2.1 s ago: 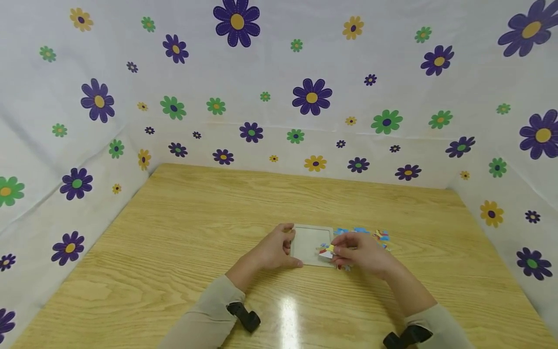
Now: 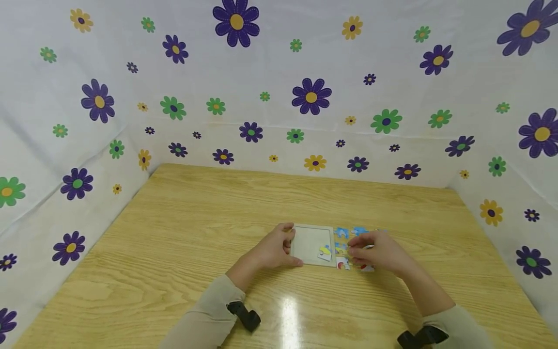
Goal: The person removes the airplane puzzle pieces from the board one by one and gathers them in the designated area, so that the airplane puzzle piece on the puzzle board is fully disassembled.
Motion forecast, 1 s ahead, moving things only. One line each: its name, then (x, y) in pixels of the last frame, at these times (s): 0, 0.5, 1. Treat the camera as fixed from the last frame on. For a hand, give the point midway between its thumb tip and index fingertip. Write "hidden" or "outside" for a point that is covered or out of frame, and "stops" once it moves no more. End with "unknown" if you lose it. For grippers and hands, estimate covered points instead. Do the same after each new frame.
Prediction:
right hand: (347, 247) (324, 250) (329, 248)

